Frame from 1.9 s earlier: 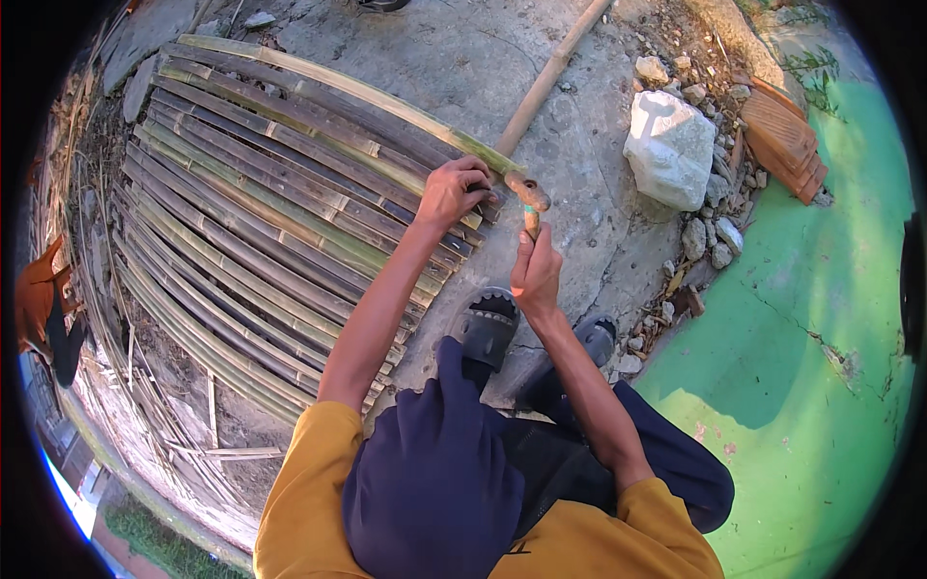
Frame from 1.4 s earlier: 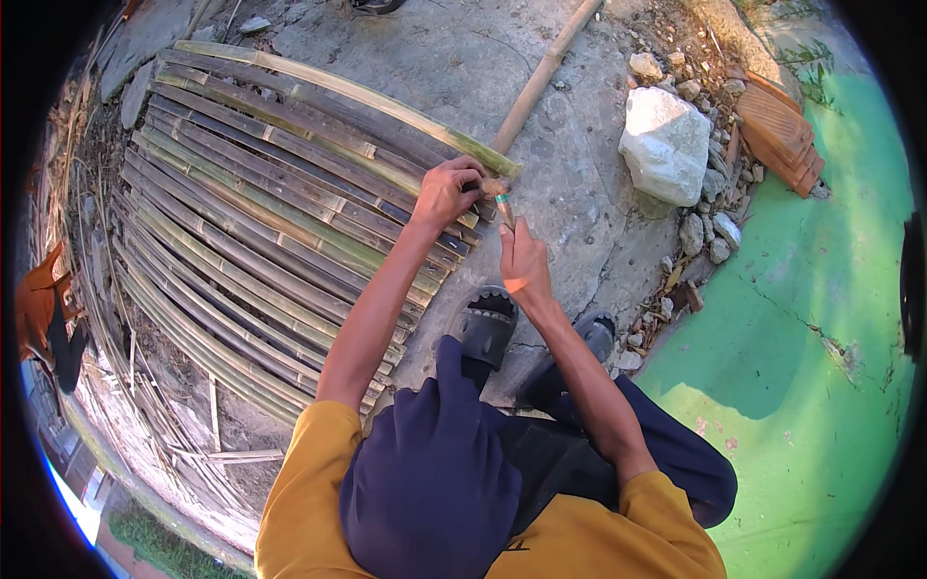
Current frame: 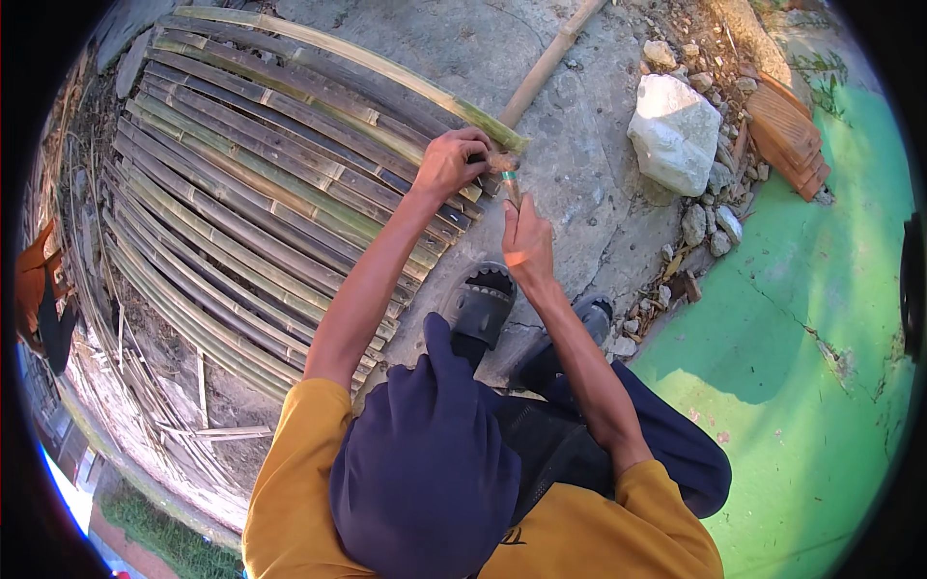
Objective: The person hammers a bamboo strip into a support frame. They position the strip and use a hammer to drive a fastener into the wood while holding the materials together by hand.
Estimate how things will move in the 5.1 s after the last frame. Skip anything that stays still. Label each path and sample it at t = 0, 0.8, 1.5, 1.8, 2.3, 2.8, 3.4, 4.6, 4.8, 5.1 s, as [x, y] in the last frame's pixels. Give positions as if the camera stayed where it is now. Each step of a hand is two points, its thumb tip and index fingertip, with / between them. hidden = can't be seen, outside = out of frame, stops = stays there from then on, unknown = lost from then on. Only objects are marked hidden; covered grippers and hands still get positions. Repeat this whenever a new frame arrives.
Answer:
hammer with green handle: [513, 190] [527, 190] [522, 192] [530, 190] [532, 190] [528, 190] [525, 199] [537, 188] [554, 179] [546, 184]
left hand: [496, 163]/[488, 152] [492, 165]/[486, 155] [494, 164]/[490, 153] [496, 164]/[490, 154] [489, 162]/[484, 153] [491, 166]/[489, 153] [466, 137]/[461, 129] stops
right hand: [512, 199]/[521, 202] [517, 201]/[525, 205] [519, 201]/[523, 203] [519, 199]/[526, 200] [520, 199]/[529, 198] [521, 198]/[525, 204] [517, 204]/[524, 208] [528, 198]/[532, 198] [540, 190]/[543, 184] [540, 198]/[542, 187]

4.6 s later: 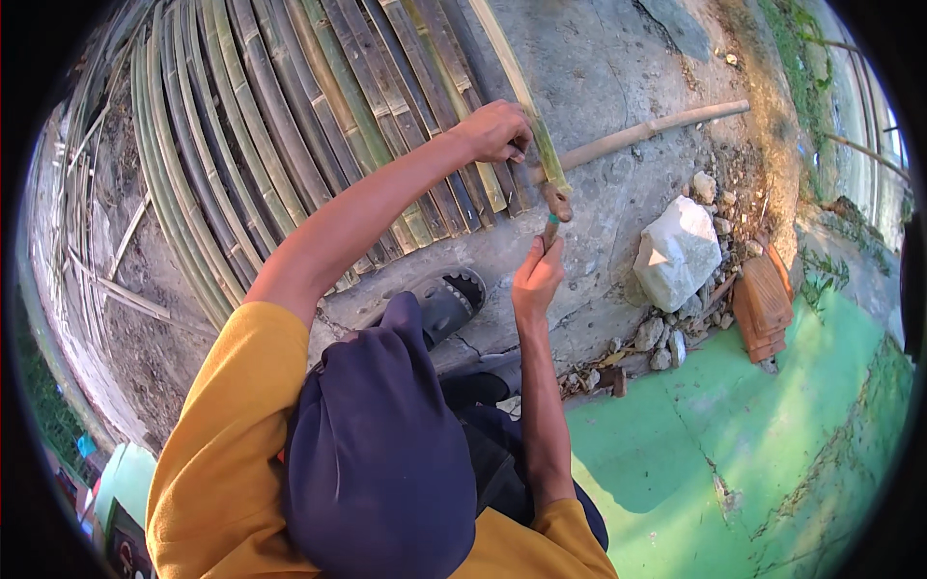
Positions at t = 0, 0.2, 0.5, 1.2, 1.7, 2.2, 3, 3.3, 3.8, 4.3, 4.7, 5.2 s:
hammer with green handle: [550, 232] [569, 233] [555, 232] [573, 219] [548, 214] [554, 219] [536, 216] [566, 245] [573, 225] [604, 237] [586, 237] [552, 226]
left hand: [518, 153]/[517, 144] [516, 152]/[515, 145] [514, 155]/[513, 145] [510, 155]/[510, 146] [513, 154]/[512, 145] [511, 153]/[510, 143] [515, 155]/[514, 146] [517, 153]/[515, 145] [513, 161]/[515, 149] [518, 183]/[525, 165] [526, 185]/[524, 184] [522, 127]/[517, 112]
right hand: [538, 235]/[540, 237] [552, 235]/[556, 231] [544, 241]/[550, 233] [559, 232]/[565, 230] [545, 235]/[552, 228] [545, 230]/[552, 224] [538, 232]/[545, 225] [544, 239]/[552, 231] [563, 230]/[560, 231] [596, 234]/[587, 242] [580, 239]/[572, 249] [552, 230]/[543, 226]

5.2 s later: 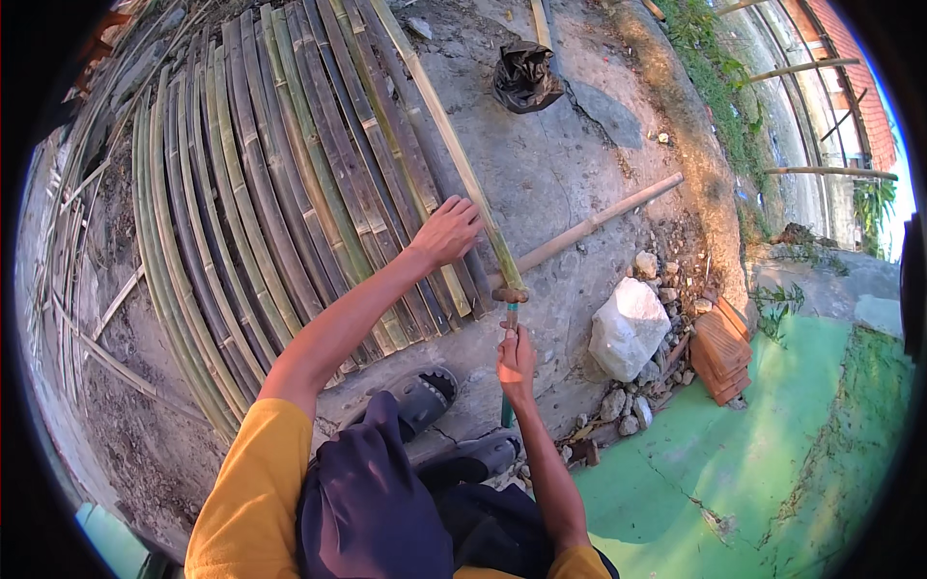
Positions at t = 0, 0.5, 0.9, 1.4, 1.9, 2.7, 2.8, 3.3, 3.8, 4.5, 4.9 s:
hammer with green handle: [511, 323] [506, 321] [515, 312] [515, 305] [546, 301] [516, 321] [496, 321] [497, 323] [523, 318] [519, 323] [559, 366]
left hand: [481, 238]/[476, 225] [477, 249]/[465, 240] [471, 257]/[463, 243] [470, 255]/[464, 241] [471, 257]/[464, 244] [473, 256]/[466, 243] [469, 254]/[463, 242] [467, 255]/[459, 243] [473, 253]/[465, 241] [467, 253]/[463, 239] [480, 248]/[488, 245]
right hand: [511, 327]/[503, 324] [510, 324]/[503, 319] [519, 319]/[512, 318] [520, 303]/[515, 311] [529, 310]/[524, 318] [498, 326]/[505, 327] [492, 323]/[500, 325] [494, 329]/[501, 330] [503, 318]/[511, 322] [515, 325]/[522, 330] [556, 362]/[547, 368]

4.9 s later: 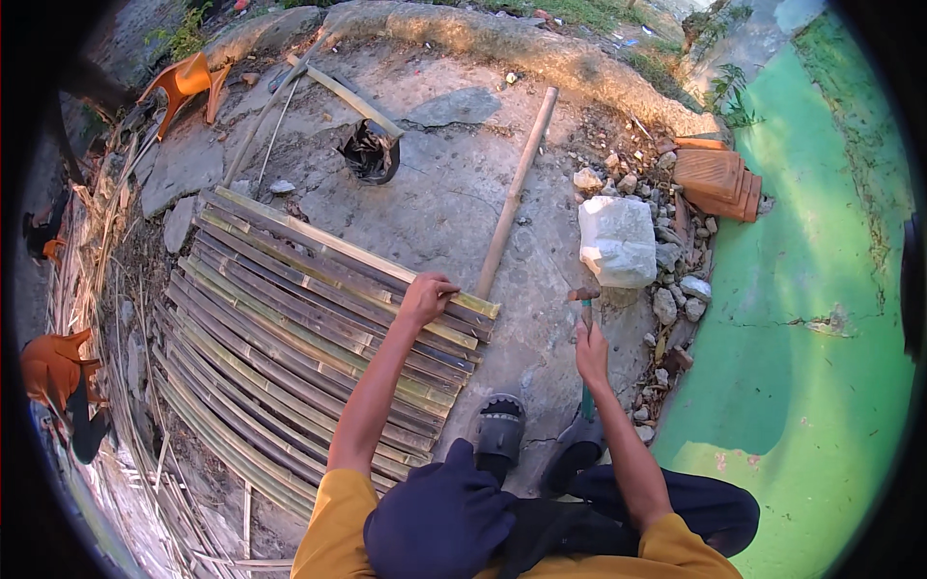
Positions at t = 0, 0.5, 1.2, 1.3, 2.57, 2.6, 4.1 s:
hammer with green handle: [587, 320] [575, 333] [588, 349] [587, 349] [514, 285] stops
left hand: [453, 291]/[458, 284] [435, 233]/[433, 229] [372, 166]/[372, 169] [372, 167]/[372, 165] [483, 301]/[487, 268] [483, 301]/[488, 267] [474, 300]/[477, 289]
right hand: [579, 319]/[580, 328] [569, 332]/[574, 338] [581, 350]/[586, 359] [580, 350]/[585, 359] [487, 292]/[504, 286] [487, 292]/[504, 286] [489, 299]/[502, 285]

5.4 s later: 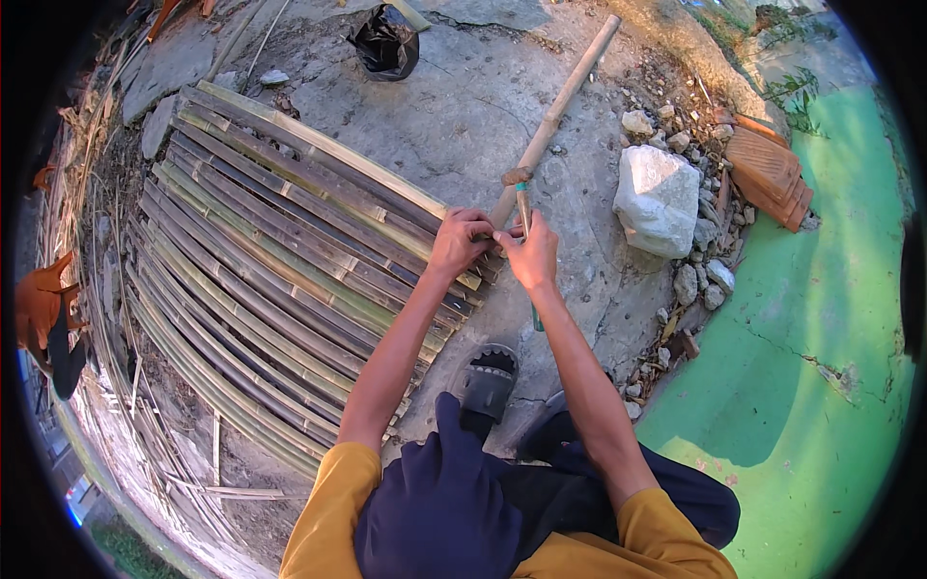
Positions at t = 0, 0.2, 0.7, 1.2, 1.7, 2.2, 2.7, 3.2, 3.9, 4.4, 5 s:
hammer with green handle: [524, 217] [524, 216] [534, 232] [519, 264] [518, 260] [542, 264] [521, 262] [518, 259] [532, 269] [535, 257] [573, 250]
pale green bamboo strip: [345, 155] [346, 154] [343, 158] [348, 155] [348, 157] [344, 160] [354, 156] [355, 157] [337, 150] [358, 158] [377, 164]
left hand: [494, 241]/[493, 229] [494, 241]/[491, 231] [491, 244]/[488, 233] [494, 243]/[489, 233] [492, 242]/[489, 230] [493, 244]/[486, 233] [496, 240]/[487, 231] [494, 239]/[487, 232] [482, 228]/[468, 215] [483, 231]/[467, 218] [476, 225]/[463, 214]
right hand: [496, 231]/[518, 220] [496, 232]/[517, 221] [531, 238]/[532, 240] [521, 273]/[524, 269] [517, 271]/[523, 271] [530, 269]/[534, 275] [517, 268]/[524, 270] [518, 268]/[524, 269] [529, 278]/[532, 272] [538, 268]/[539, 259] [547, 260]/[546, 253]

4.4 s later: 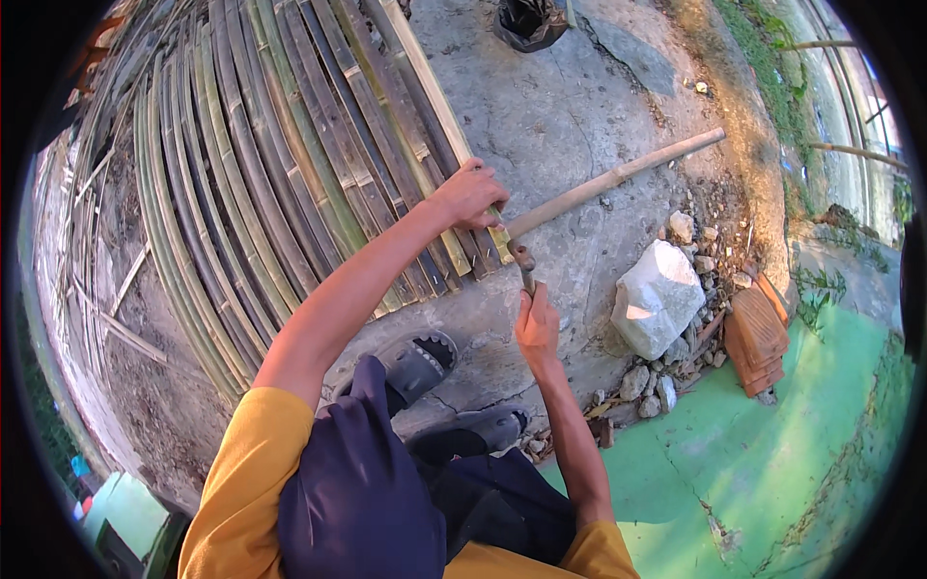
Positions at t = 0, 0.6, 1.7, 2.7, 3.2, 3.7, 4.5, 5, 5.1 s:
hammer with green handle: [527, 279] [566, 295] [562, 279] [562, 279] [512, 279] [533, 294] [510, 281] [580, 273] [583, 299]
pale green bamboo strip: [432, 90] [446, 107] [460, 144] [431, 100] [430, 88] [433, 98] [463, 138] [457, 147] [461, 146]
left hand: [496, 228]/[489, 206] [494, 218]/[488, 200] [491, 211]/[487, 196] [491, 204]/[488, 194] [492, 197]/[489, 189] [492, 194]/[489, 186] [492, 195]/[491, 182] [491, 198]/[487, 186] [497, 198]/[495, 185]
right hand: [524, 291]/[530, 283] [538, 288]/[541, 282] [531, 273]/[540, 271] [549, 285]/[545, 275] [502, 288]/[503, 291] [511, 290]/[510, 297] [503, 283]/[507, 289] [549, 272]/[551, 278] [556, 283]/[554, 288]

